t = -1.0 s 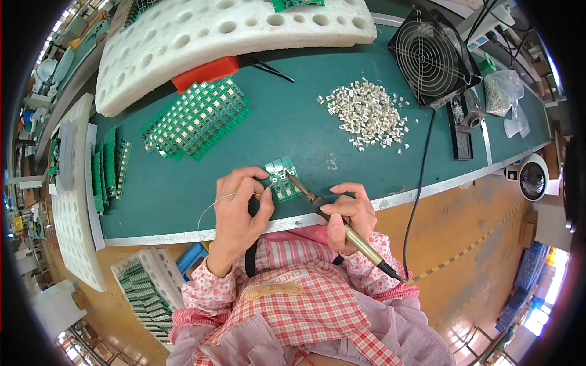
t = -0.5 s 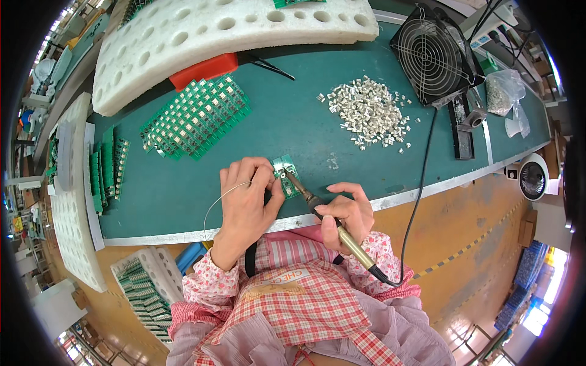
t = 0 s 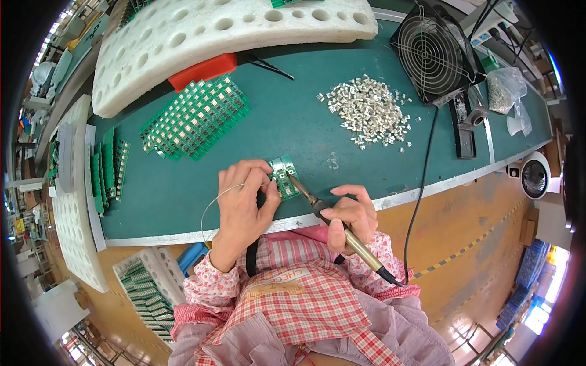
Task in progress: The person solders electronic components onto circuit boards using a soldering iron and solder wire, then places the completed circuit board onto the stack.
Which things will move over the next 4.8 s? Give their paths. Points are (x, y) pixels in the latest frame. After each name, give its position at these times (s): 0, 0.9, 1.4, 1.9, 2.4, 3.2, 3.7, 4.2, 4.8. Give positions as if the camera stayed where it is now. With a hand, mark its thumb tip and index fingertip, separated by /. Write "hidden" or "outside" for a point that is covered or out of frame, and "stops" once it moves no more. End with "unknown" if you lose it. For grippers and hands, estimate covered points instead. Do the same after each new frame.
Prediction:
soldering iron: (341, 226) (344, 227) (334, 231) (322, 230) (320, 231) (329, 231) (323, 229) (340, 227) (342, 229)
left hand: (269, 185)/(265, 186) (266, 186)/(262, 188) (262, 185)/(256, 187) (265, 185)/(262, 184) (268, 200)/(253, 196) (268, 196)/(253, 196) (270, 196)/(254, 194) (267, 201)/(258, 202) (254, 193)/(244, 210)
right hand: (327, 216)/(329, 212) (332, 213)/(331, 212) (322, 220)/(322, 217) (310, 216)/(309, 215) (308, 216)/(308, 216) (316, 221)/(317, 218) (313, 218)/(314, 217) (329, 220)/(327, 215) (326, 216)/(328, 207)

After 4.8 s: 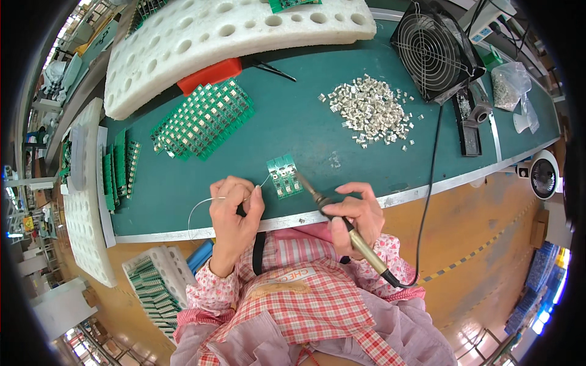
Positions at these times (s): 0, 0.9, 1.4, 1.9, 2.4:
soldering iron: (344, 226) (322, 223) (331, 229) (353, 215) (374, 201)
solder wire: (218, 198) (215, 193) (229, 193) (231, 175) hidden
small green circuit board: (285, 176) (285, 176) (285, 173) (287, 170) (205, 171)
left hand: (260, 191)/(250, 207) (267, 189)/(256, 199) (275, 197)/(264, 182) (286, 191)/(271, 154) (224, 184)/(191, 167)
right hand: (329, 213)/(330, 204) (310, 214)/(310, 212) (318, 219)/(318, 217) (346, 211)/(348, 199) (371, 193)/(371, 181)

